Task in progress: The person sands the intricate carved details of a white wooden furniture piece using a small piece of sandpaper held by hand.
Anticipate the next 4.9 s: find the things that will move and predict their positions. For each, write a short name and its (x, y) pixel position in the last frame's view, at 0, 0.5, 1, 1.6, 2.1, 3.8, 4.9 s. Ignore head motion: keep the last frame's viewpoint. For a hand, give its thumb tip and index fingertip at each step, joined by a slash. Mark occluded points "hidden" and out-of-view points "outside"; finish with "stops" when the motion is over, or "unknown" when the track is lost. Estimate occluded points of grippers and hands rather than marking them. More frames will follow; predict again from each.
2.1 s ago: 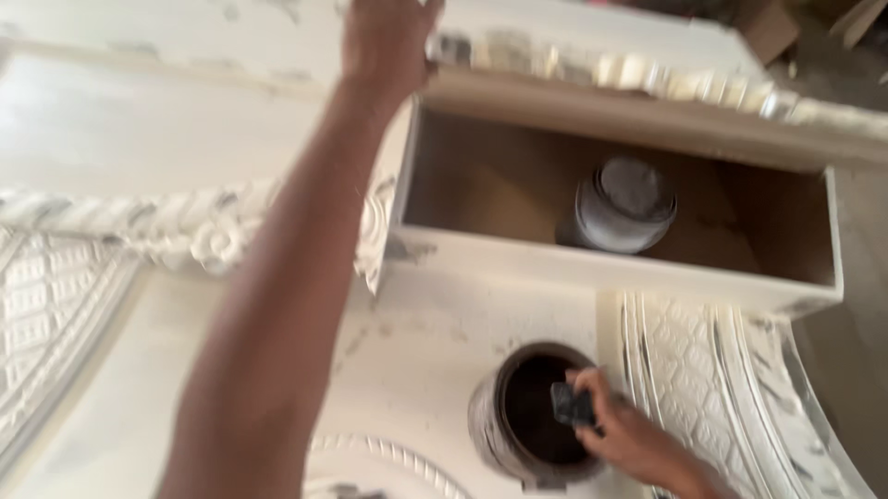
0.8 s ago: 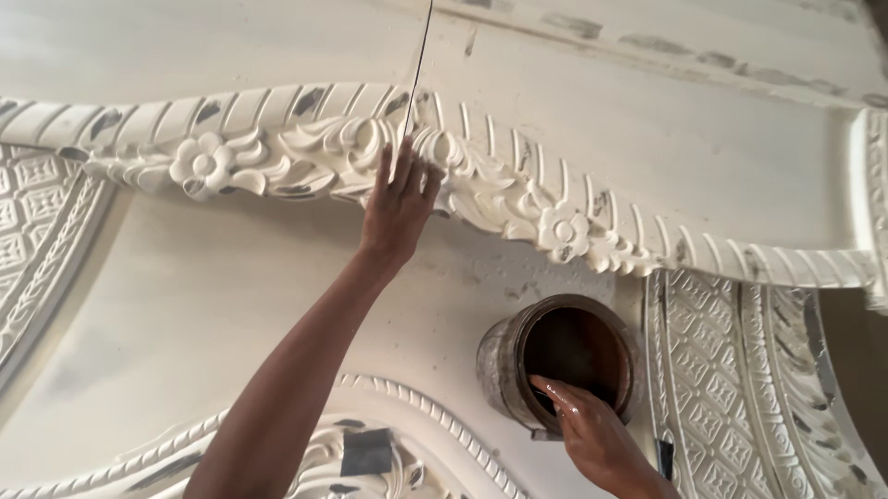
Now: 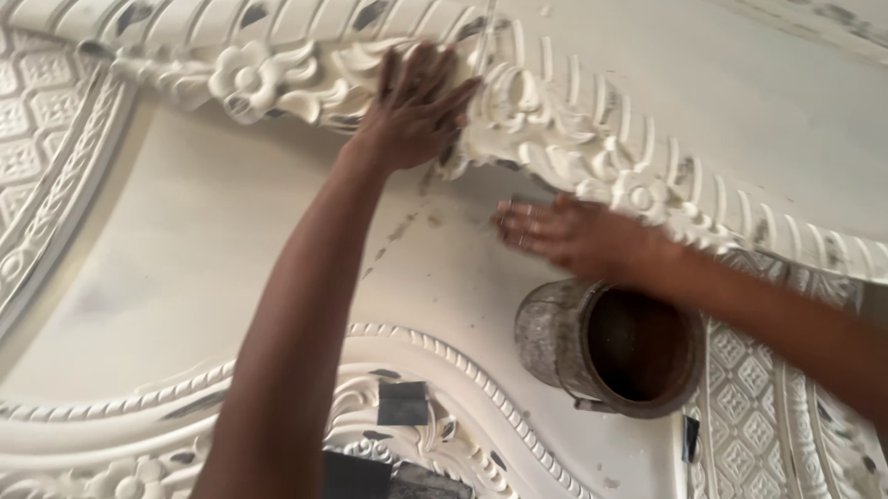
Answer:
small dark sandpaper piece: (511, 215) (507, 158) (505, 164) (499, 167) (513, 162) (512, 162) (523, 159)
left hand: (463, 118)/(475, 77) (461, 122)/(473, 83) (462, 122)/(472, 85) (480, 143)/(471, 88) (484, 145)/(474, 80) unknown
right hand: (547, 257)/(495, 235) (572, 177)/(501, 189) (571, 164)/(501, 184) (562, 171)/(498, 189) (576, 173)/(523, 178) (572, 161)/(508, 179) (587, 162)/(513, 182)

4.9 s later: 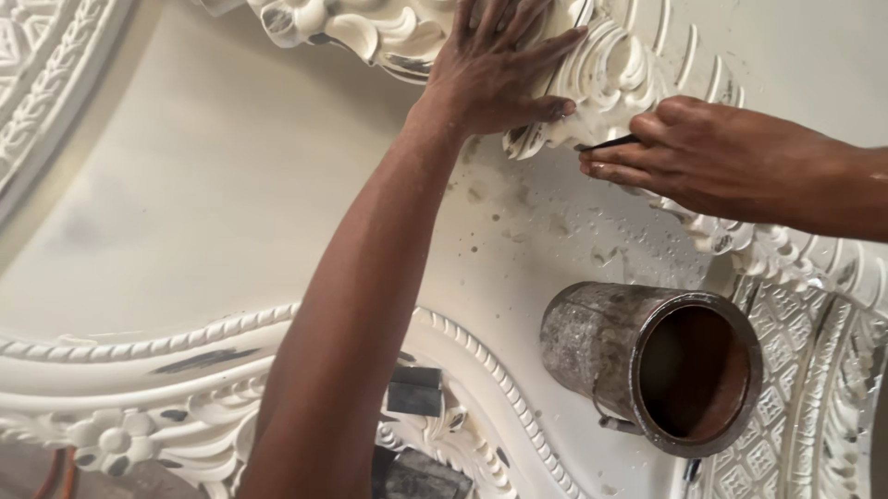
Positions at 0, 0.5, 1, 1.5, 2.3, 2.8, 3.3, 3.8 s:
small dark sandpaper piece: (610, 143) (574, 143) (619, 145) (642, 167) (592, 148) (621, 135) (586, 148) (561, 154)
right hand: (692, 162)/(592, 168) (664, 137)/(566, 167) (708, 142)/(599, 171) (694, 206)/(621, 177) (644, 159)/(601, 156) (663, 174)/(597, 165) (635, 169)/(566, 163) (642, 168)/(591, 158)

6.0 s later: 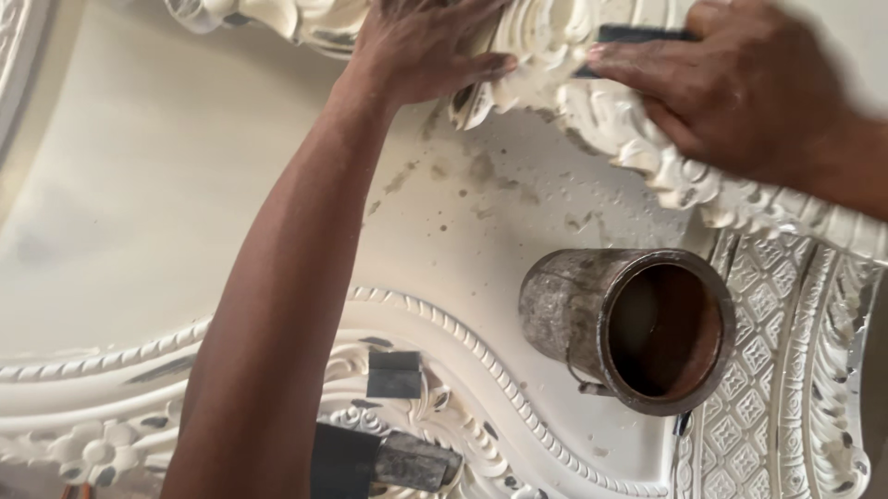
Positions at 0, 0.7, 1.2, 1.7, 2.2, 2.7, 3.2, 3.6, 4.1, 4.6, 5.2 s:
small dark sandpaper piece: (638, 37) (495, 131) (489, 130) (514, 185) (484, 116) (477, 129) (485, 115) (498, 90) (491, 97) (502, 165) (484, 107)
right hand: (635, 106)/(606, 67) (503, 102)/(499, 105) (488, 99)/(487, 109) (529, 184)/(524, 175) (442, 115)/(448, 125) (465, 111)/(464, 117) (469, 112)/(463, 111) (473, 121)/(465, 123) (461, 125)/(459, 117) (499, 174)/(491, 177) (469, 115)/(466, 116)

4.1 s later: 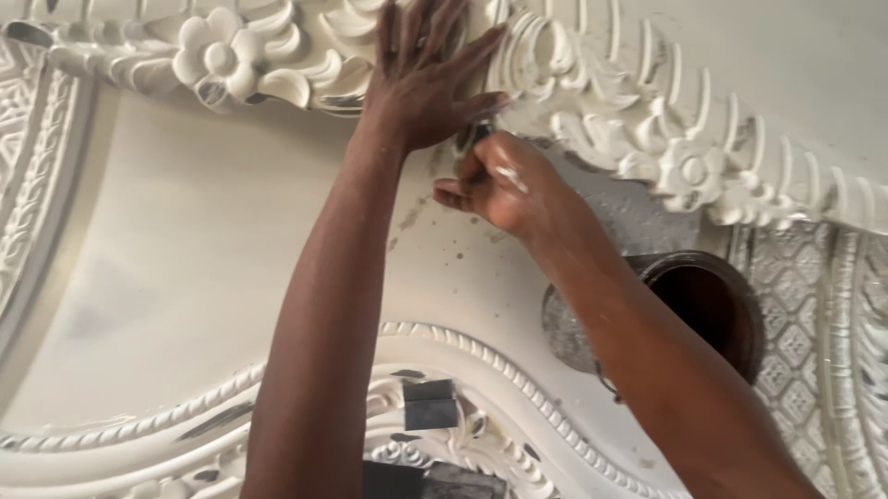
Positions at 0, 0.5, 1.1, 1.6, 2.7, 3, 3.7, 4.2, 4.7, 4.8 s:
small dark sandpaper piece: (481, 132) (501, 190) (477, 141) (536, 223) (484, 226) (419, 161) (678, 288) (628, 316) (625, 334) (635, 334)
open weathered metal can: (656, 323) (656, 323) (656, 323) (656, 323) (656, 323) (656, 323) (656, 323) (687, 298) (689, 303) (692, 307)
left hand: (506, 101)/(498, 25) (506, 101)/(499, 22) (503, 104)/(496, 26) (500, 104)/(495, 27) (493, 98)/(490, 18) (486, 102)/(486, 22) (478, 158)/(472, 95) (614, 285)/(608, 228) (613, 302)/(596, 251) (617, 309)/(596, 257)
right hand: (458, 161)/(455, 153) (499, 199)/(492, 203) (463, 150)/(462, 151) (513, 229)/(506, 236) (463, 253)/(488, 202) (419, 155)/(405, 160) (670, 325)/(696, 284) (624, 327)/(633, 281) (632, 344)/(629, 302) (635, 350)/(634, 307)

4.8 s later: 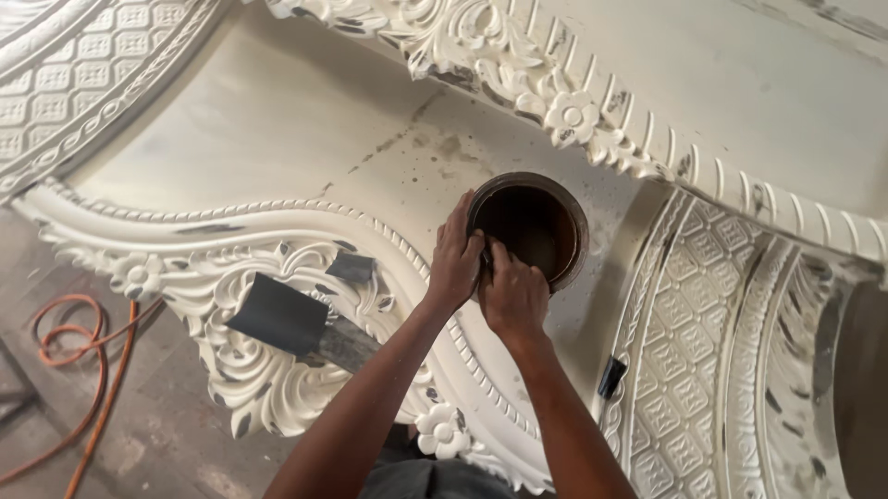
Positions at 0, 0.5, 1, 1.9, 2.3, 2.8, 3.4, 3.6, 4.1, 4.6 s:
small dark sandpaper piece: (487, 256) (493, 253) (453, 256) (483, 230) (419, 215) (360, 228) (328, 217) (275, 223) hidden hidden
open weathered metal can: (523, 236) (529, 227) (479, 246) (502, 243) (439, 194) (392, 207) (359, 222) (308, 200) (279, 202) (266, 198)
left hand: (478, 235)/(469, 192) (482, 234)/(471, 193) (448, 220)/(451, 196) (313, 257)/(322, 235) (345, 256)/(358, 230) (321, 242)/(335, 205) (265, 196)/(283, 147) (238, 206)/(270, 158) (216, 234)/(228, 203) (198, 212)/(236, 181)
right hand: (484, 267)/(491, 237) (493, 259)/(494, 230) (439, 261)/(459, 246) (453, 221)/(489, 229) (386, 221)/(417, 209) (332, 222)/(365, 220) (303, 213)/(334, 219) (247, 219)/(286, 221) (321, 234)/(333, 247) (277, 243)/(280, 239)

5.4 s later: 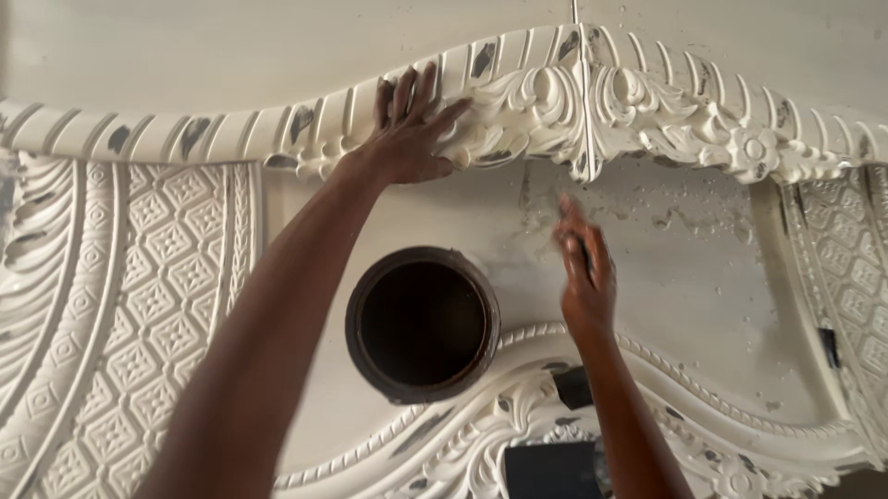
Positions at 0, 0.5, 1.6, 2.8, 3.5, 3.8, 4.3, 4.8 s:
small dark sandpaper piece: (583, 252) (578, 139) (587, 161) (588, 181) (589, 185) (572, 186) (575, 157) (585, 120)
left hand: (449, 172)/(464, 102) (447, 192)/(463, 107) (444, 187)/(464, 104) (445, 182)/(468, 106) (444, 176)/(469, 100) (447, 178)/(466, 102) stops
right hand: (571, 239)/(563, 215) (550, 177)/(573, 136) (563, 191)/(583, 146) (570, 211)/(588, 165) (580, 215)/(592, 170) (569, 213)/(582, 166) (574, 193)/(562, 164) (571, 152)/(564, 134)

